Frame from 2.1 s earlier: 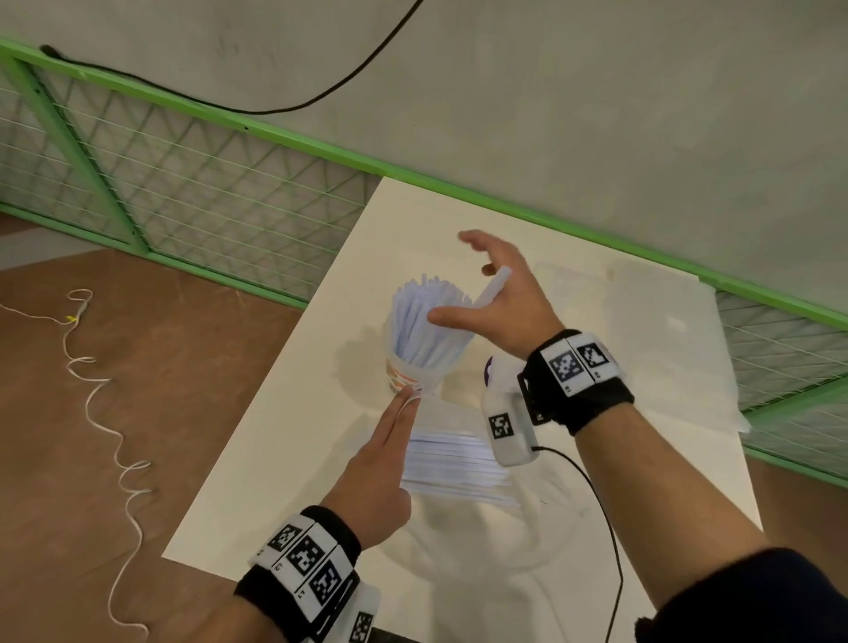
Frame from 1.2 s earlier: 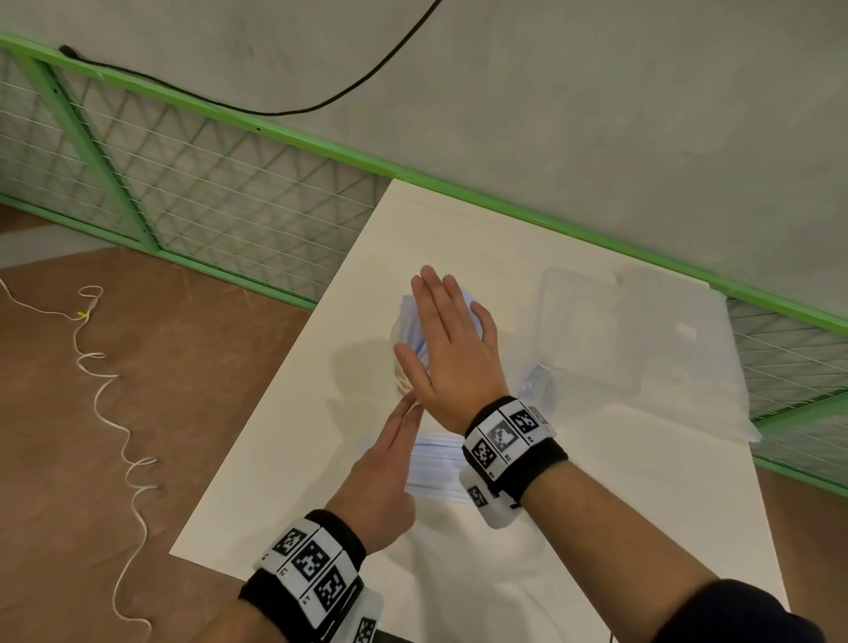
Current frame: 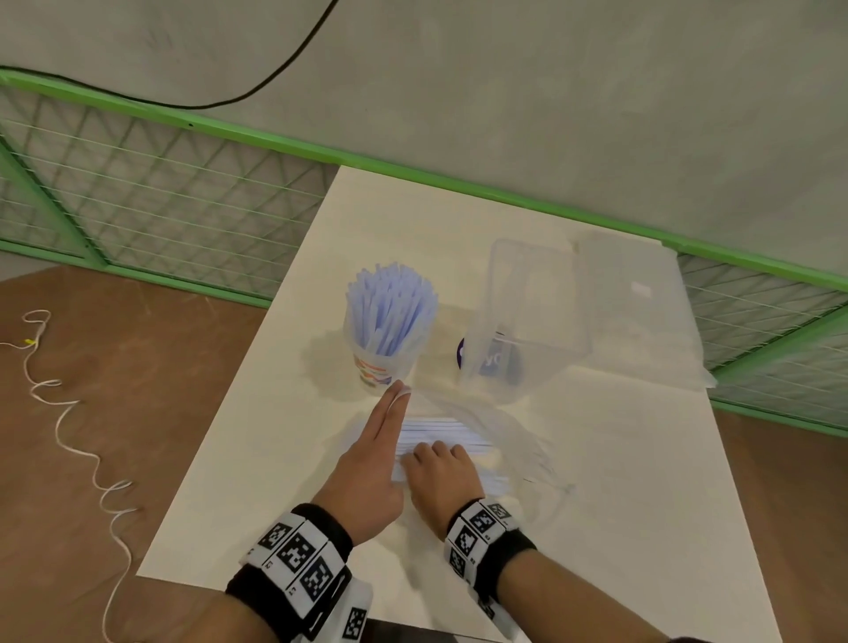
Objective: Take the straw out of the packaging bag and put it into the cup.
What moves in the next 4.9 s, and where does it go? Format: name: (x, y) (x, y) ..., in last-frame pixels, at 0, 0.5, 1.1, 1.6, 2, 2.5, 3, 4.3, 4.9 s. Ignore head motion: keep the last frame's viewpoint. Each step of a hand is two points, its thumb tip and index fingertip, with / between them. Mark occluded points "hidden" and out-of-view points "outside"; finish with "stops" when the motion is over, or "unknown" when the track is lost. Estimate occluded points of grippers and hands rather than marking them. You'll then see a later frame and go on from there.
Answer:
thin clear plastic straw bag: (488, 457) (489, 457) (488, 457) (488, 453) (489, 444) (455, 469) (438, 479) (446, 475) (439, 481)
bunch of pale blue straws: hidden hidden hidden (451, 468) (448, 469) (475, 459) (468, 464) (408, 308) hidden
left hand: (388, 478)/(411, 385) (383, 481)/(409, 386) (382, 479)/(406, 384) (383, 475)/(405, 381) (374, 473)/(398, 376) (376, 470)/(398, 376) (364, 464)/(380, 369) (362, 467)/(369, 370) (363, 467)/(373, 371)
right hand: (430, 507)/(421, 495) (415, 471)/(409, 463) (415, 466)/(406, 458) (409, 471)/(408, 466) (417, 472)/(429, 455) (437, 463)/(441, 463) (436, 462)/(451, 462) (379, 306)/(411, 221) (382, 325)/(388, 265)

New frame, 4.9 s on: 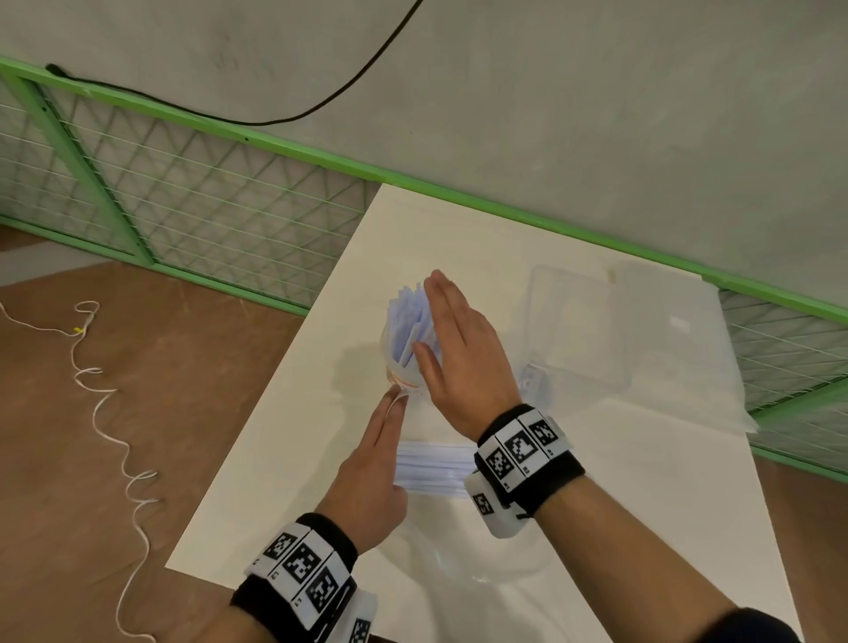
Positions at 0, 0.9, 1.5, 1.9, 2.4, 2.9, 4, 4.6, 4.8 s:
thin clear plastic straw bag: (466, 504) (464, 504) (518, 477) (522, 478) (519, 474) (517, 472) (487, 464) (482, 482) (477, 484)
bunch of pale blue straws: hidden hidden hidden hidden hidden (454, 477) (468, 472) (516, 476) (509, 477)
left hand: (391, 482)/(408, 387) (396, 479)/(402, 384) (410, 488)/(430, 392) (411, 490)/(433, 397) (407, 491)/(432, 397) (406, 489)/(429, 394) (394, 476)/(419, 386) (403, 477)/(425, 387) (402, 477)/(426, 388)
right hand: (421, 343)/(431, 285) (403, 368)/(416, 307) (457, 497)/(438, 453) (456, 520)/(447, 494) (454, 522)/(447, 497) (444, 493)/(435, 463) (465, 481)/(473, 482) (493, 453)/(498, 466) (479, 465)/(484, 473)

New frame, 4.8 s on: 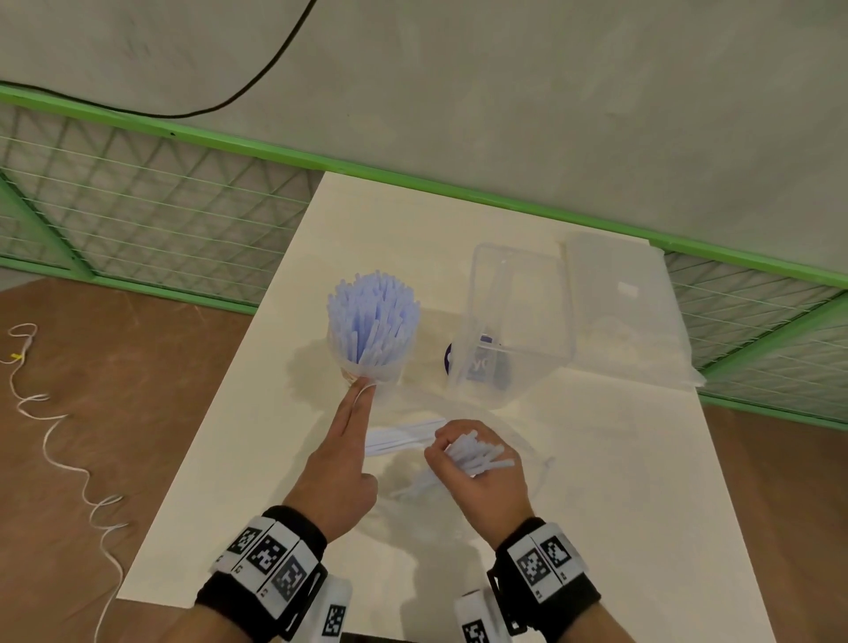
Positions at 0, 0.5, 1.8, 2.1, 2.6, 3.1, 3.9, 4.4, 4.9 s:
thin clear plastic straw bag: (435, 471) (428, 476) (438, 478) (427, 478) (417, 481) (413, 479) stops
bunch of pale blue straws: (464, 460) (452, 457) (391, 291) (383, 315) hidden hidden hidden hidden hidden
left hand: (358, 473)/(375, 381) (354, 477)/(373, 380) (351, 479)/(367, 383) (350, 479)/(363, 383) (350, 478)/(362, 382) (342, 472)/(356, 378) (335, 476)/(349, 378) stops
right hand: (433, 452)/(439, 459) (428, 462)/(448, 470) (358, 318)/(364, 303) (363, 312)/(386, 249) (380, 299)/(365, 276) (368, 319)/(357, 279) (373, 320)/(362, 312) (364, 356)/(376, 295) (342, 363)/(342, 305)

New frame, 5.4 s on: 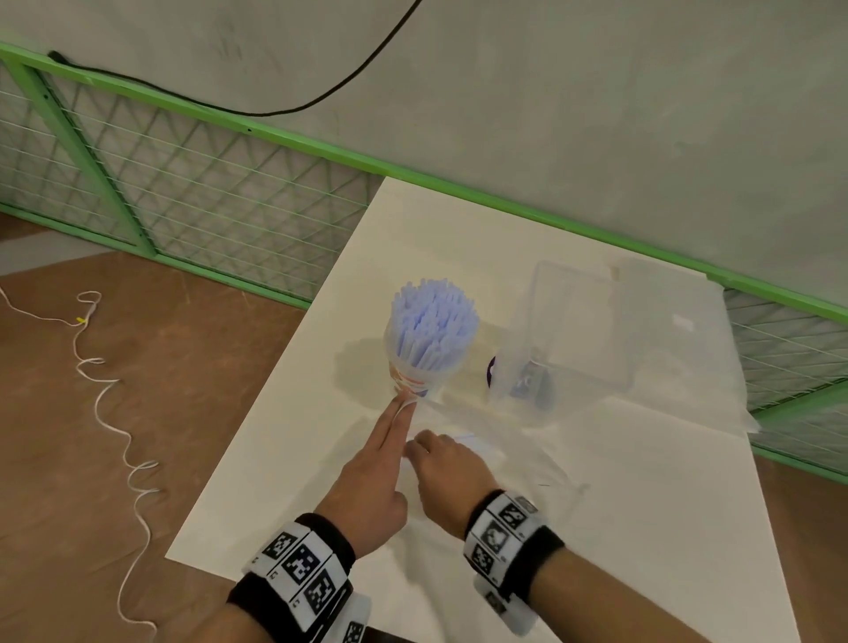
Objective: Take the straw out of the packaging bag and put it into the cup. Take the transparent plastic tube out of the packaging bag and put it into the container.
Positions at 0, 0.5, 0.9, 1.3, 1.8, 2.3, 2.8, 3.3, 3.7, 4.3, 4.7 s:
thin clear plastic straw bag: (504, 464) (506, 470) (510, 473) (554, 483) (483, 518) (472, 509) (460, 496) (449, 468) stops
bunch of pale blue straws: (457, 444) (474, 453) (487, 461) hidden (675, 556) hidden (611, 478) (642, 434) (580, 306) (472, 275) (472, 279)
left hand: (387, 493)/(417, 394) (390, 499)/(426, 399) (385, 491)/(412, 391) (398, 477)/(418, 378) (414, 487)/(410, 383) (378, 489)/(444, 425) (355, 536)/(395, 511) (446, 405)/(451, 375) (453, 334)/(471, 303) (437, 309)/(465, 316) (413, 261)/(444, 241)
right hand: (432, 477)/(411, 456) (414, 466)/(412, 456) (461, 461)/(464, 460) (471, 444)/(471, 471) (478, 465)/(493, 493) (488, 457)/(494, 464) (524, 444)/(528, 453) (546, 425)/(552, 439) (507, 331)/(511, 331) (427, 327)/(440, 326) (425, 354)/(467, 267)

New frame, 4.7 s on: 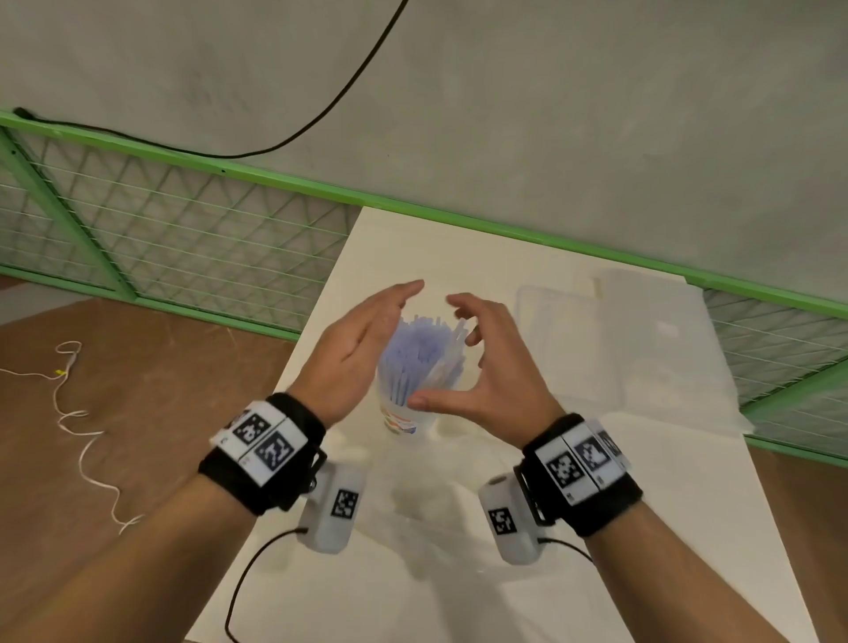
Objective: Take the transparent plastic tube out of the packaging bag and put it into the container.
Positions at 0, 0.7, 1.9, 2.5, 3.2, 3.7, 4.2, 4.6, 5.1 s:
left hand: (393, 304)/(422, 281) (413, 368)/(414, 357) (404, 371)/(417, 327) (388, 342)/(397, 299) unknown
right hand: (413, 396)/(448, 303) (434, 377)/(428, 364) (423, 380)/(422, 372) (419, 375)/(430, 380) unknown

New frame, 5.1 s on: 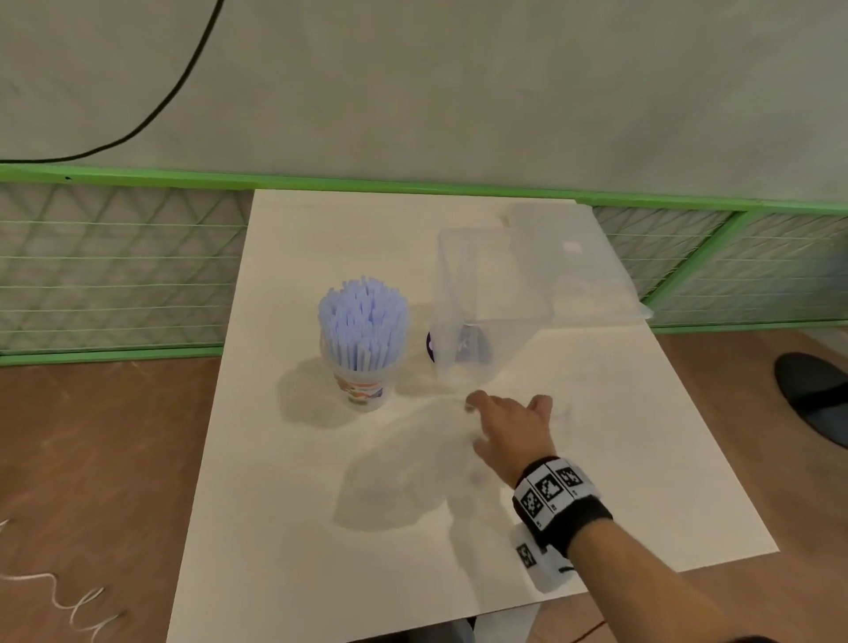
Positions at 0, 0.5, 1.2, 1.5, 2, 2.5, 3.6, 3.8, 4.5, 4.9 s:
thin clear plastic straw bag: (444, 457) (528, 431) (605, 407) (629, 400) (629, 400) (629, 400) (629, 400) (629, 400) hidden hidden
zip bag of transparent tubes: (574, 262) (574, 262) (574, 262) (574, 262) hidden hidden hidden hidden (611, 384) (598, 371)

